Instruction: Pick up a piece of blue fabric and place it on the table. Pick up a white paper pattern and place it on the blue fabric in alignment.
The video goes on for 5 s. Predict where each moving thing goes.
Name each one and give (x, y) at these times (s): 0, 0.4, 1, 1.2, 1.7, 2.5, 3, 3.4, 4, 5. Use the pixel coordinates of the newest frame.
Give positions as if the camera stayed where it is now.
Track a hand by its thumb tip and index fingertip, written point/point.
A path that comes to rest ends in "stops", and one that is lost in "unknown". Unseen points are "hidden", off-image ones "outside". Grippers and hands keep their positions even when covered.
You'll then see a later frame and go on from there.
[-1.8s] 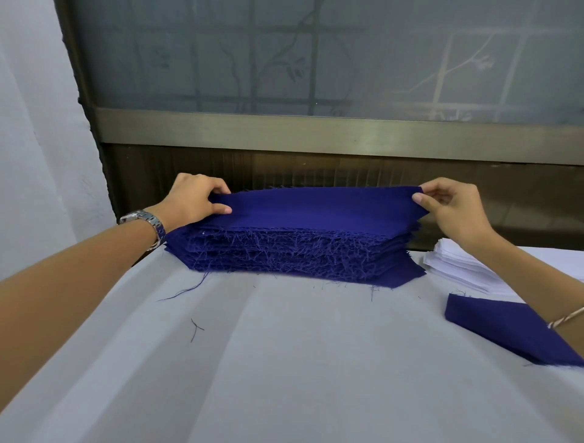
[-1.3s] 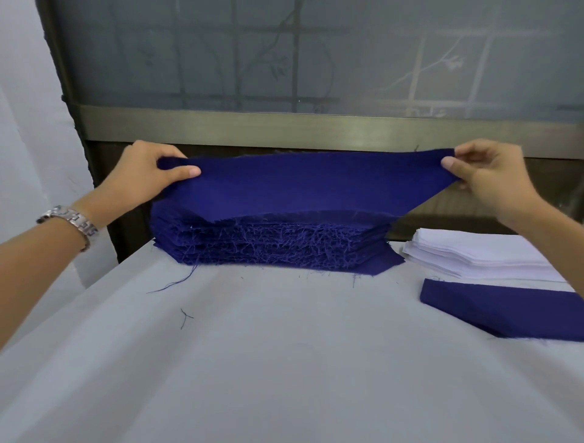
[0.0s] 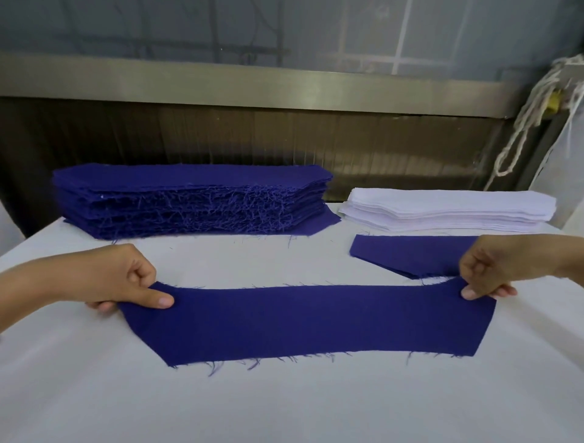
blue fabric piece: (308, 320) (310, 319) (307, 342) stops
white paper pattern: (451, 201) (451, 201) (451, 201) (451, 201) (445, 203) (445, 204) (445, 198) (448, 184) (367, 198) (308, 318)
left hand: (171, 307)/(122, 291) (168, 304)/(130, 300) (273, 213)/(254, 220) (326, 180)/(324, 183) (377, 184)/(364, 197) (377, 196)/(372, 183) (376, 195)/(377, 184) (380, 163)/(367, 168) (262, 178)/(266, 182) (162, 303)/(159, 306)
right hand: (463, 296)/(481, 292) (469, 301)/(483, 292) (482, 200)/(490, 211) (517, 189)/(519, 198) (545, 195)/(541, 202) (546, 196)/(558, 180) (549, 191)/(551, 188) (557, 181)/(559, 181) (494, 191)/(493, 196) (463, 309)/(464, 309)

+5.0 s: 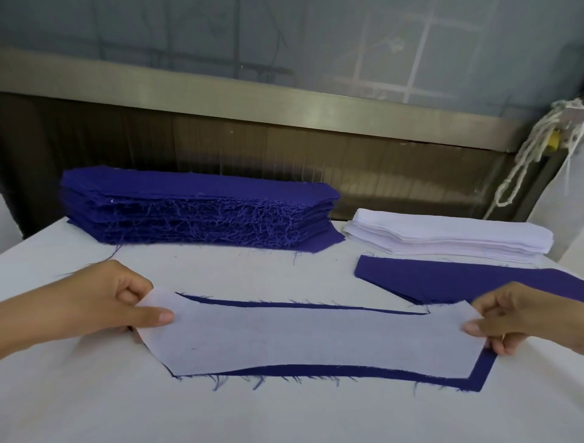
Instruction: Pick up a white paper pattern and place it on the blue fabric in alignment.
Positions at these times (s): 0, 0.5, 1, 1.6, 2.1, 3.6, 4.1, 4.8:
white paper pattern: (310, 337) (312, 338) (312, 339) (305, 338) (307, 334) (336, 345) stops
left hand: (168, 315)/(161, 316) (176, 321)/(128, 320) (180, 315)/(131, 324) (155, 308)/(118, 318) (177, 290)/(142, 301) (392, 216)/(383, 216) (391, 218)/(384, 200) (400, 193)/(392, 195)
right hand: (468, 339)/(466, 338) (469, 340)/(463, 340) (477, 349)/(484, 345) (480, 336)/(488, 337) (484, 330)/(489, 334) (545, 227)/(538, 231) (544, 233)/(538, 225) (553, 230)/(553, 228)

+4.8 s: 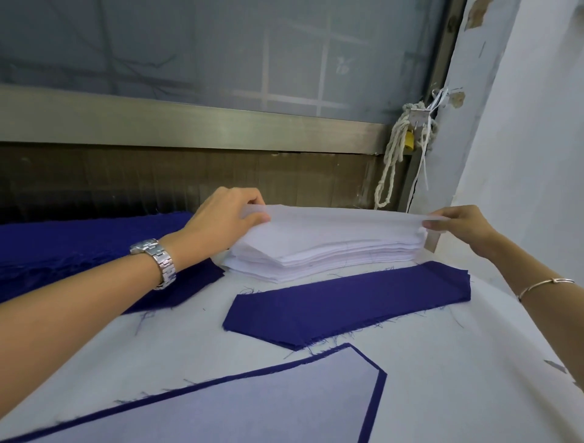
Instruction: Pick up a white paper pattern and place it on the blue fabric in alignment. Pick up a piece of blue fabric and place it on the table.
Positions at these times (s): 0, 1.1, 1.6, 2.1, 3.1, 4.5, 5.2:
white paper pattern: (338, 226) (182, 368) (178, 424) (184, 420) (182, 417) (202, 424) (202, 424)
blue fabric piece: (73, 237) (73, 237) (73, 237) (73, 237) (73, 237) (115, 233) (120, 226)
left hand: (270, 213)/(263, 216) outside outside outside outside outside outside
right hand: (424, 225)/(423, 222) (357, 331)/(372, 341) (352, 381)/(378, 392) (351, 389)/(374, 378) (370, 386)/(401, 379) (171, 213)/(184, 219) (183, 198)/(186, 196)

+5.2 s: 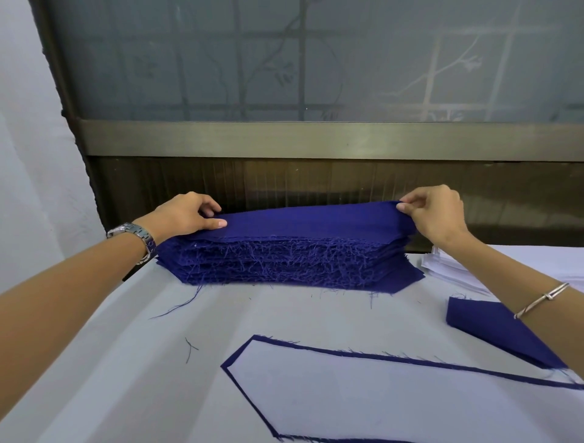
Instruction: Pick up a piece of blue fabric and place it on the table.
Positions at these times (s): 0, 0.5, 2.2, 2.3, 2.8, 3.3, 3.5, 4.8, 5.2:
blue fabric piece: (301, 222) (305, 217) (429, 399) (431, 403) (437, 412) (428, 410) (429, 409) (479, 323) outside
left hand: (224, 222)/(221, 208) (222, 219)/(218, 201) (261, 354)/(243, 371) (263, 355)/(240, 371) (267, 366)/(225, 366) (257, 363)/(235, 345) (256, 364)/(245, 339) (300, 309)/(292, 308) (421, 278)/(416, 296)
right hand: (399, 204)/(399, 202) (411, 197)/(410, 193) outside outside outside outside outside outside outside

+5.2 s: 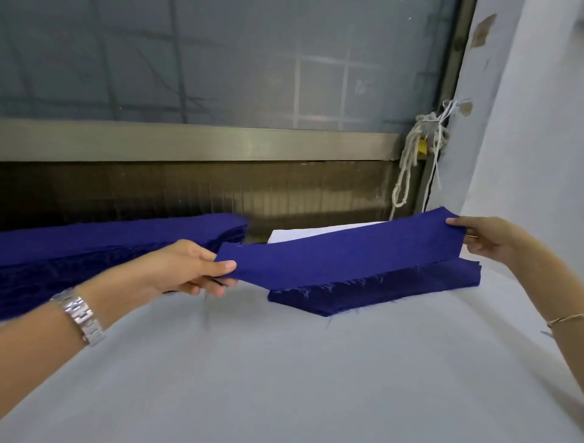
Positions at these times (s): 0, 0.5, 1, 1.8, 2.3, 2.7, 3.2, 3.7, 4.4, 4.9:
blue fabric piece: (351, 254) (376, 271) (379, 281) (378, 281) (378, 282) (377, 280) (355, 285) stops
blue fabric piece: (100, 236) (100, 236) (100, 236) (100, 236) (100, 236) (100, 236) (100, 236) (144, 234) (137, 233) (137, 231)
left hand: (237, 265)/(234, 282) (282, 279)/(278, 288) (289, 286)/(282, 298) (289, 287)/(278, 305) (288, 287)/(263, 310) (284, 284)/(258, 306) (202, 232)/(194, 236) outside outside outside
right hand: (444, 226)/(453, 228) (459, 250)/(470, 252) (461, 258)/(467, 263) (468, 256)/(475, 266) (475, 264)/(485, 273) (478, 264)/(482, 272) (385, 225)/(383, 224) (242, 213)/(243, 218) (227, 206)/(232, 211) (231, 203)/(234, 208)

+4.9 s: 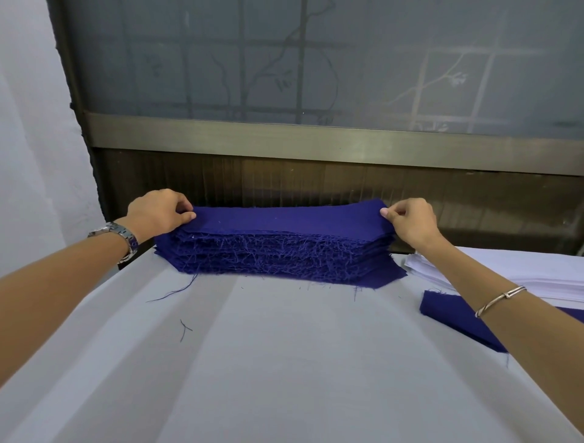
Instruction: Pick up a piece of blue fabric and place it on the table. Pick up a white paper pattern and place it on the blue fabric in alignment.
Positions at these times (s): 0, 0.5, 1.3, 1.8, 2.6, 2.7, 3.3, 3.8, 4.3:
blue fabric piece: (283, 220) (289, 214) (309, 201) (371, 327) (387, 379) (386, 379) (382, 375) (387, 388) (387, 388)
left hand: (192, 213)/(191, 209) (192, 215)/(198, 190) (197, 177)/(201, 181) (252, 297)/(233, 308) (265, 343)/(217, 333) (260, 342)/(215, 337) (256, 330)/(225, 328) (398, 255)/(391, 258) (450, 241)/(444, 251)
right hand: (383, 208)/(383, 213) (396, 210)/(392, 204) (453, 190)/(456, 189) (552, 327)/(562, 332) outside outside outside (566, 272)/(573, 280) outside

